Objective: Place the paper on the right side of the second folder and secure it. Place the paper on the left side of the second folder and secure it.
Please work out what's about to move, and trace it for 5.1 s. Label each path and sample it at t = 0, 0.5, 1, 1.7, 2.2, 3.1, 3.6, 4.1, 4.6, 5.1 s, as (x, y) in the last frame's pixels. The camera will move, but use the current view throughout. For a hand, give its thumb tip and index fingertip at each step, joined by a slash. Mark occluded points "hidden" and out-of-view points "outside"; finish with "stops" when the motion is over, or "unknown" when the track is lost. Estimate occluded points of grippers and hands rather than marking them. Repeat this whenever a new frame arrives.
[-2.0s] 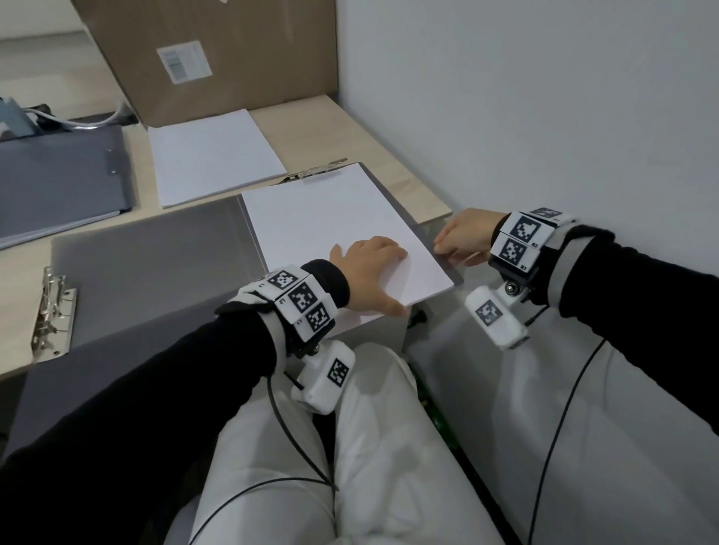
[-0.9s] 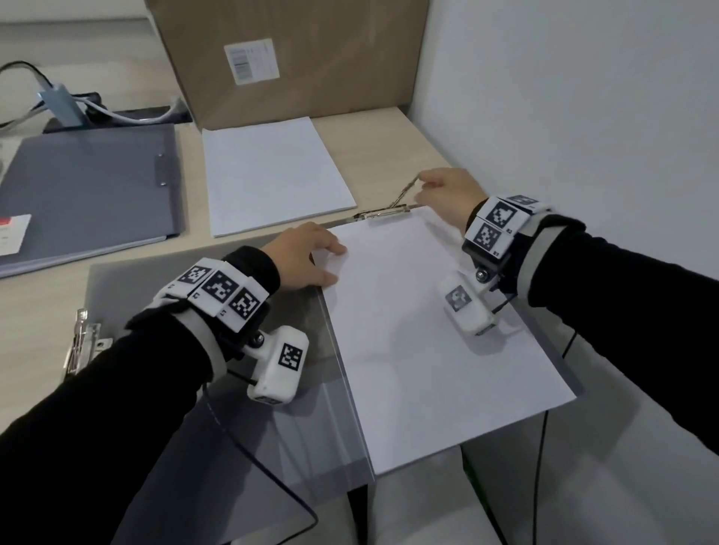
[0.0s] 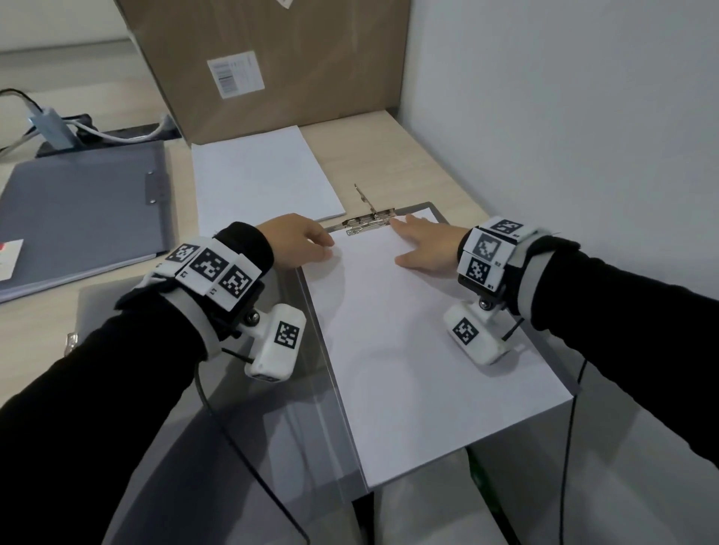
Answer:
white paper stack: (263, 180) (263, 180) (263, 180) (263, 180) (263, 180) (257, 179) (226, 123) (174, 123) (161, 165) (167, 176)
left hand: (334, 248)/(333, 243) (344, 208)/(353, 181) (330, 201)/(348, 193) (314, 238)/(327, 243) (297, 228)/(310, 207) (221, 187)/(220, 203) (164, 182)/(174, 163) (83, 214)/(99, 194) (104, 245)/(125, 241) (107, 258)/(125, 239)
right hand: (397, 257)/(397, 216) (396, 256)/(396, 214) (396, 255)/(402, 214) (396, 253)/(404, 215) (388, 252)/(403, 222) (305, 217)/(323, 231) (305, 137)/(348, 138) (264, 156)/(259, 131) (250, 221)/(242, 199) (237, 229)/(245, 205)

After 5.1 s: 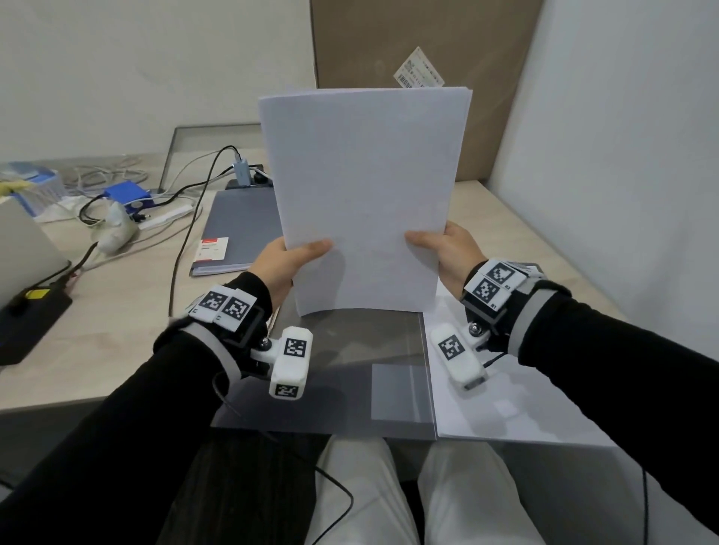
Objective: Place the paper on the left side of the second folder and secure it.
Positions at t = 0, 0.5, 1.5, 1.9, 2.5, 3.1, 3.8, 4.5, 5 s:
grey clip folder: (416, 357) (416, 357) (421, 350) (470, 338) (459, 308) stops
white paper stack: (364, 202) (360, 203) (479, 225) (490, 215) (427, 239) (392, 289) (391, 316) (390, 325) (388, 330)
left hand: (329, 244)/(330, 237) (331, 246)/(327, 239) (382, 358)/(383, 306) (428, 340)/(418, 293) (324, 292)/(324, 269) (310, 299)/(322, 275) (307, 310)/(326, 296) (308, 312)/(327, 297) (312, 307)/(324, 288)
right hand: (403, 239)/(404, 226) (406, 235)/(399, 232) (536, 270)/(524, 261) (549, 259)/(541, 254) (490, 274)/(481, 272) (453, 306)/(452, 300) (456, 325)/(456, 316) (453, 325)/(456, 321) (452, 329)/(453, 325)

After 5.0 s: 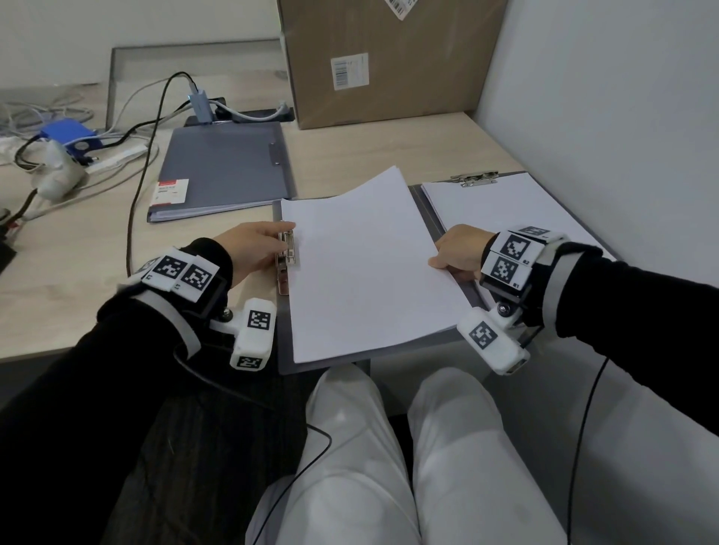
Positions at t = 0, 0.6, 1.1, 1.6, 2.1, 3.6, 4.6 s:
grey clip folder: (435, 230) (435, 230) (435, 230) (435, 230) (435, 230) (509, 289) (605, 223)
white paper stack: (511, 214) (511, 214) (511, 214) (511, 214) (511, 214) (607, 282) hidden
white paper stack: (365, 270) (366, 273) (364, 269) (364, 269) (364, 269) (380, 231) hidden
left hand: (283, 249)/(296, 230) (306, 245)/(312, 240) (287, 213)/(293, 211) (294, 280)/(308, 256) (293, 288)/(287, 246) (340, 175)/(349, 175) (668, 226)/(578, 223)
right hand: (431, 266)/(433, 261) (429, 267)/(437, 253) (413, 267)/(418, 244) (415, 262)/(413, 238) (411, 265)/(406, 232) (619, 273)/(641, 277) (610, 212)/(571, 218)

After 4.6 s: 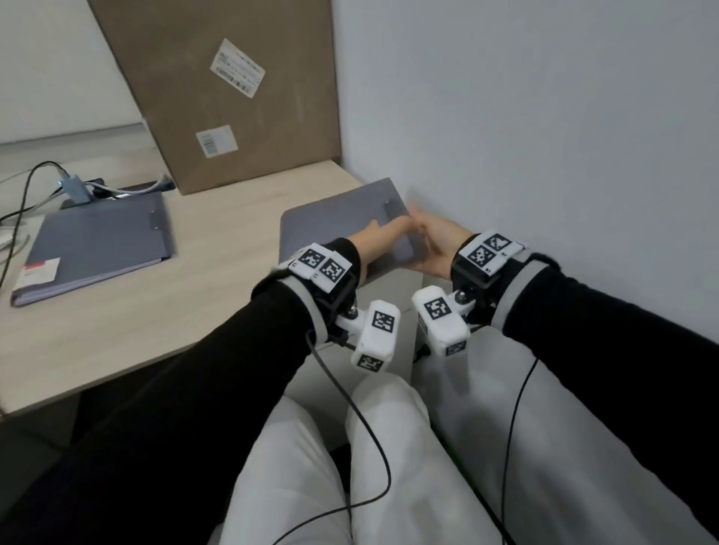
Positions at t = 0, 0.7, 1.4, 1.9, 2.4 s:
grey clip folder: (343, 225) (256, 197) (90, 226) (90, 232) (85, 230)
left hand: (426, 220)/(395, 231) (211, 242)/(211, 246) (39, 263)/(40, 265) (40, 264)/(35, 265) (31, 260)/(14, 261)
right hand: (399, 218)/(382, 228) (321, 195)/(309, 168) (154, 233)/(170, 235) (154, 241)/(178, 243) (153, 241)/(177, 241)

